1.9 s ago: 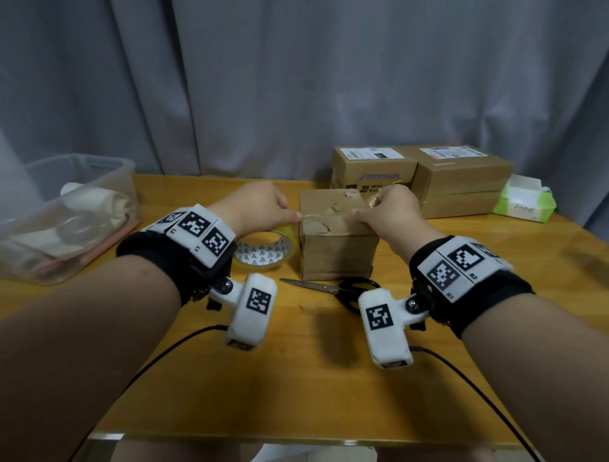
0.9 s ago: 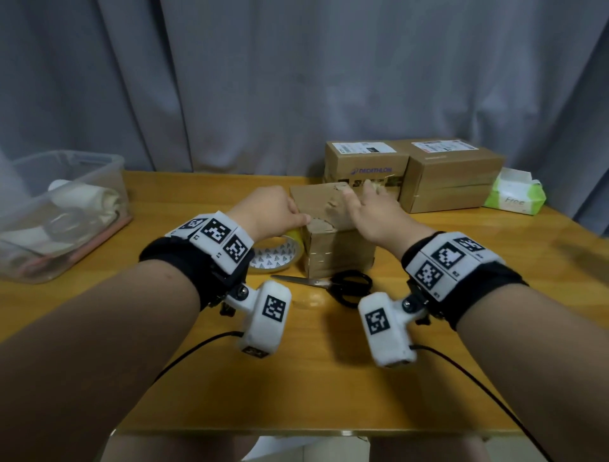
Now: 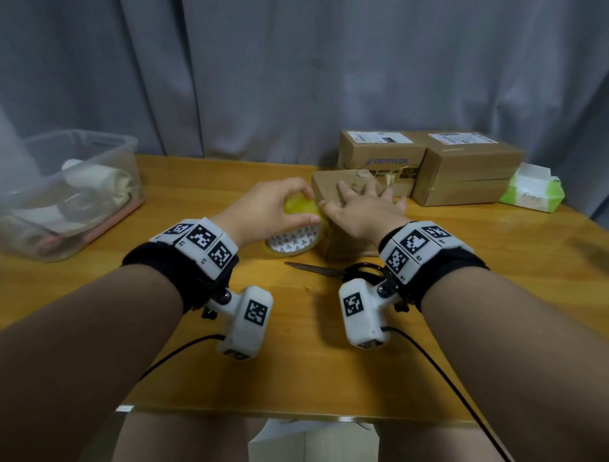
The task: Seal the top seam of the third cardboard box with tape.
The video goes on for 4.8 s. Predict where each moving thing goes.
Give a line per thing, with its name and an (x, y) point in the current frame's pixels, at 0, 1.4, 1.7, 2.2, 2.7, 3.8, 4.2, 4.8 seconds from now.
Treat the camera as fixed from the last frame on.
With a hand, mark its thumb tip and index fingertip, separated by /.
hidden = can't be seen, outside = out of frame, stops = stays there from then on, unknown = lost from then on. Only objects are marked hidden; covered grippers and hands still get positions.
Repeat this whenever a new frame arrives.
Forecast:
roll of yellowish clear tape: (294, 226) (275, 243) (280, 243) (273, 246) (281, 242) (274, 247) (276, 249) (273, 254)
black-handled scissors: (343, 273) (343, 273) (343, 273) (346, 272) (372, 270) (341, 264) (351, 258) (358, 281)
left hand: (321, 216)/(315, 197) (308, 232)/(309, 215) (311, 234)/(310, 219) (308, 209)/(301, 215) (311, 217)/(292, 225) (305, 224)/(289, 229) (305, 225)/(291, 231) (303, 227)/(293, 234)
right hand: (323, 200)/(343, 180) (321, 205)/(337, 183) (343, 196)/(345, 175) (367, 280)/(351, 255) (360, 296)/(372, 293) (315, 254)/(330, 278) (328, 262)/(349, 273) (371, 270)/(365, 256)

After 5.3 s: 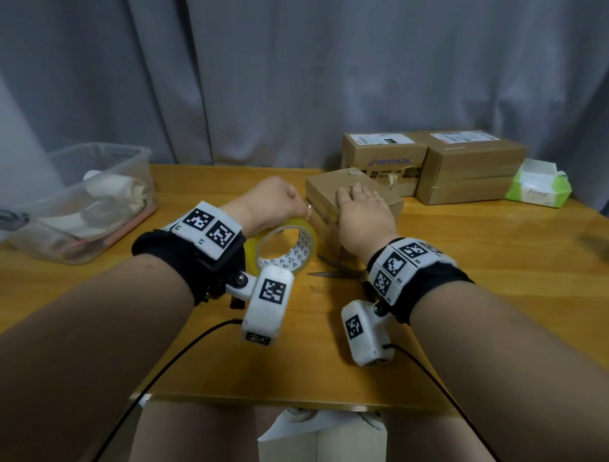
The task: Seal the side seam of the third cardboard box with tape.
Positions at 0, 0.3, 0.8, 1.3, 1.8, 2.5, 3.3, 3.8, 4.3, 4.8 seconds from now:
small plain cardboard box: (344, 207) (374, 204) (374, 204) (374, 204) (374, 204) (362, 190) (357, 194) (356, 192) (362, 177) (338, 171)
roll of yellowish clear tape: (282, 248) (294, 230) (344, 231) (374, 251) (383, 239) (407, 222) (403, 223) (398, 231) (358, 235) (318, 234)
left hand: (313, 211)/(306, 213) (309, 185)/(303, 190) (350, 186)/(326, 157) (355, 203)/(348, 209) (344, 179)/(340, 186) (356, 174)/(345, 190) (352, 185)/(328, 174) (362, 186)/(351, 187) (345, 195)/(353, 185) (319, 194)/(305, 188)
right hand: (339, 216)/(344, 183) (341, 177)/(344, 170) (345, 180)/(349, 184) (351, 202)/(367, 214) (367, 187)/(380, 201) (372, 183)/(407, 186) (364, 196)/(394, 194) (366, 193)/(393, 195) (374, 171)/(369, 173) (344, 205)/(337, 185)

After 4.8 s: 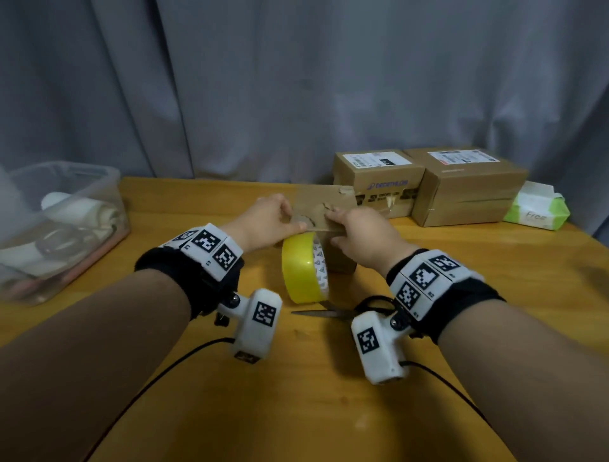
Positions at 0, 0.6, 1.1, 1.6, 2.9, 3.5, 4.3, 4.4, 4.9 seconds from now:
small plain cardboard box: (325, 224) (295, 236) (336, 251) (377, 241) (388, 234) (376, 237) stops
roll of yellowish clear tape: (305, 268) (241, 246) (264, 246) (298, 246) (287, 264) (298, 262) (299, 272) (298, 272) (299, 264)
black-handled scissors: (344, 313) (344, 313) (344, 313) (344, 313) (344, 313) (344, 313) (388, 303) (405, 290) (368, 278)
left hand: (307, 225)/(291, 216) (266, 225)/(261, 213) (286, 234)/(289, 218) (318, 233)/(316, 217) (319, 247)/(313, 227) (321, 242)/(319, 223) (328, 244)/(317, 238) (329, 234)/(315, 239) (324, 237)/(309, 241)
right hand: (333, 237)/(327, 213) (270, 205)/(299, 213) (299, 223)/(310, 206) (327, 215)/(339, 206) (335, 221)/(353, 206) (338, 200)/(340, 205) (400, 305)/(380, 293) (393, 302)/(391, 290) (346, 266)/(354, 288)

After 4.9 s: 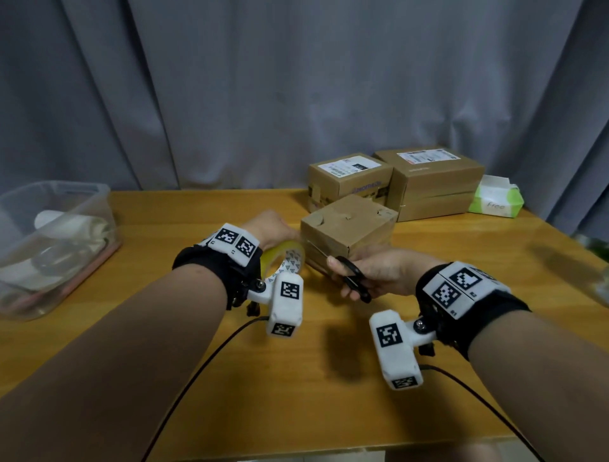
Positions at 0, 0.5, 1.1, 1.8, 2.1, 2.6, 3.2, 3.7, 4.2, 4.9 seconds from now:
small plain cardboard box: (348, 231) (348, 231) (348, 231) (344, 224) (346, 224) (346, 224) (346, 224) (337, 231) (322, 230) (315, 227)
roll of yellowish clear tape: (283, 262) (278, 257) (262, 274) (256, 257) (260, 260) (253, 250) (267, 254) (241, 253) (215, 252) (215, 252)
black-handled scissors: (343, 269) (332, 265) (330, 284) (324, 288) stops
left hand: (304, 236)/(290, 241) (295, 234)/(284, 245) (271, 234)/(272, 235) (263, 219)/(264, 220) (272, 224)/(272, 224) (276, 233)/(270, 223) (278, 228)/(274, 229) (253, 249)/(248, 245) (320, 238)/(309, 216) (297, 235)/(305, 220)
right hand: (323, 260)/(332, 279) (318, 263)/(324, 274) (330, 297)/(339, 294) (310, 229)/(313, 200) (278, 218)/(281, 204) (280, 216)/(283, 222) (280, 227)/(278, 219) (350, 216)/(344, 216) (353, 215)/(345, 205) (308, 237)/(324, 224)

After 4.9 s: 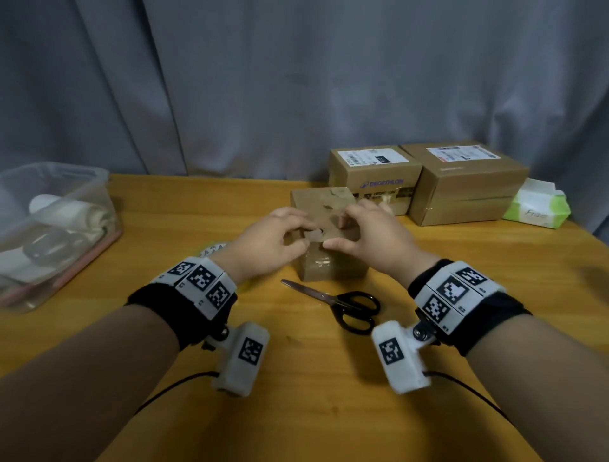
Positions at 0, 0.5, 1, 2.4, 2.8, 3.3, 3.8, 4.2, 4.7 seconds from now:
small plain cardboard box: (329, 232) (328, 233) (324, 251) (330, 233) (334, 229) stops
roll of yellowish clear tape: (213, 252) (235, 283) (264, 222) (259, 235) (266, 245) (288, 264) (263, 260) (267, 272) (275, 267)
left hand: (309, 239)/(319, 223) (266, 277)/(236, 257) (266, 227)/(267, 225) (298, 208)/(264, 208) (297, 212)/(269, 220) (314, 217)/(286, 241) (295, 247)/(292, 229) (309, 255)/(301, 236) (312, 251)/(305, 235)
right hand: (321, 242)/(339, 227) (315, 242)/(326, 211) (285, 193)/(284, 203) (342, 210)/(347, 221) (291, 238)/(300, 204) (322, 217)/(330, 204) (320, 222)/(333, 202) (312, 232)/(337, 203) (311, 238)/(334, 201)

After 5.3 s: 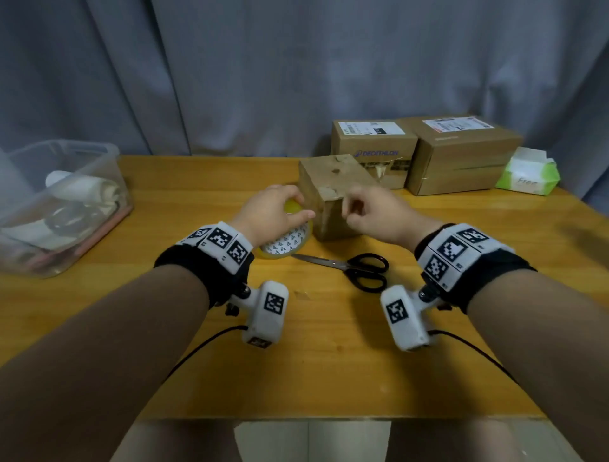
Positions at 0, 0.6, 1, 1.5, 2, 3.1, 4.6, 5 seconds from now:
small plain cardboard box: (338, 194) (338, 194) (338, 194) (334, 199) (325, 196) (338, 197) stops
roll of yellowish clear tape: (286, 231) (284, 232) (286, 235) (294, 243) (290, 245) (287, 243) (298, 242) (290, 242)
black-handled scissors: (347, 268) (354, 261) (362, 224) (323, 180) (324, 184) (360, 195) (353, 251) (350, 248)
left hand: (314, 212)/(305, 205) (308, 203)/(299, 203) (304, 196)/(316, 192) (317, 206)/(314, 199) (310, 213)/(299, 221) (313, 216)/(305, 216) (318, 214)/(316, 219) (307, 215)/(301, 225)
right hand: (349, 219)/(345, 215) (374, 264)/(349, 247) (378, 234)/(359, 219) (325, 188)/(330, 169) (329, 199)/(335, 174) (341, 197)/(347, 205) (333, 238)/(342, 268) (328, 243)/(345, 266)

